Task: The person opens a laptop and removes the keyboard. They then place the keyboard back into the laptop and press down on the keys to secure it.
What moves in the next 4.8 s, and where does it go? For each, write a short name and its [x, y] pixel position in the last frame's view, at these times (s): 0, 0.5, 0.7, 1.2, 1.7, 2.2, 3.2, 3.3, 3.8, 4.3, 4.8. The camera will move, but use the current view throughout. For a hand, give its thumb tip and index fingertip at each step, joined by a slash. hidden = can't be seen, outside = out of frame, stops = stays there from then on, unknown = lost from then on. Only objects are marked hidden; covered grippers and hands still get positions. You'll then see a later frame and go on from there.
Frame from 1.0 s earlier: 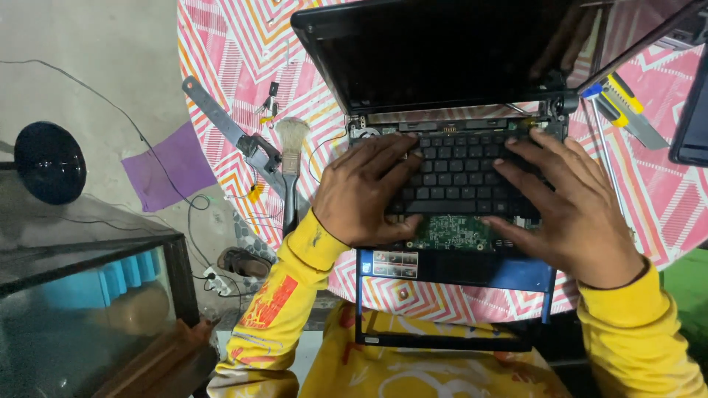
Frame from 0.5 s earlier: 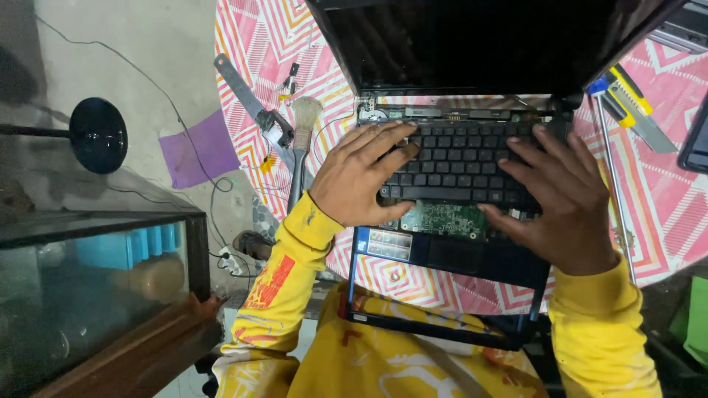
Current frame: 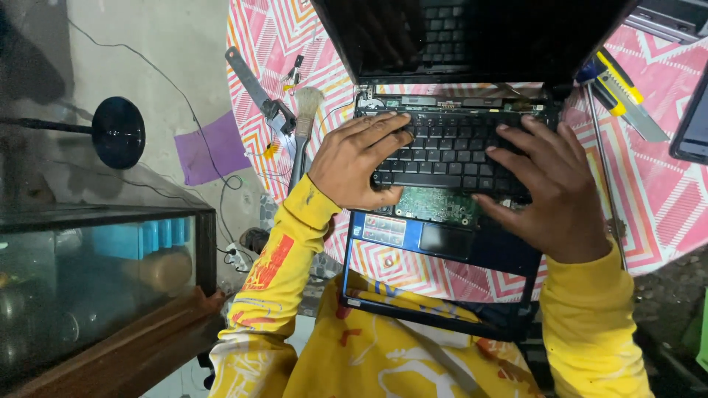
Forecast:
left hand: [401, 181]/[411, 137] [393, 181]/[411, 137] [394, 180]/[412, 136] [385, 176]/[407, 135] [388, 168]/[404, 128] [387, 164]/[402, 127] [395, 164]/[412, 129] [394, 164]/[412, 130] [399, 170]/[414, 131] [400, 171]/[415, 131] [398, 177]/[414, 134]
right hand: [480, 193]/[493, 151] [483, 185]/[496, 153] [504, 182]/[494, 150] [514, 179]/[494, 154] [517, 173]/[490, 147] [516, 176]/[489, 145] [517, 175]/[500, 145] [515, 176]/[501, 147] [513, 179]/[503, 148] [513, 179]/[504, 148] [510, 184]/[502, 150]

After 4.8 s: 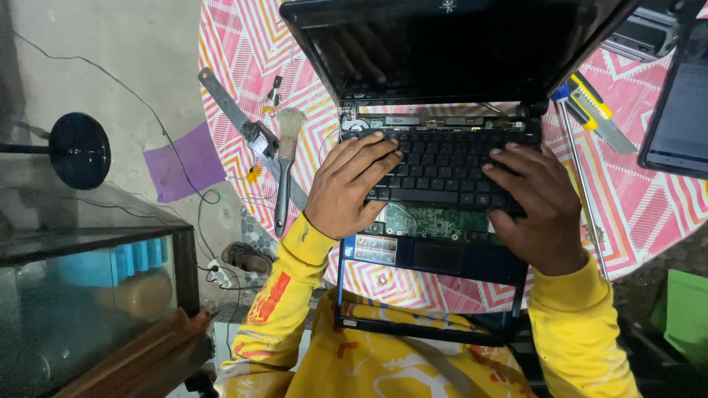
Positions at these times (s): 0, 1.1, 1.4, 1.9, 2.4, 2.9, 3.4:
left hand: [390, 202]/[401, 156] [411, 209]/[397, 154] [372, 200]/[354, 157] [342, 197]/[334, 177] [350, 197]/[340, 176] [362, 188]/[340, 169] [382, 168]/[369, 123]
right hand: [495, 199]/[487, 168] [463, 210]/[481, 166] [466, 205]/[479, 165] [467, 207]/[482, 165] [471, 199]/[484, 163] stops

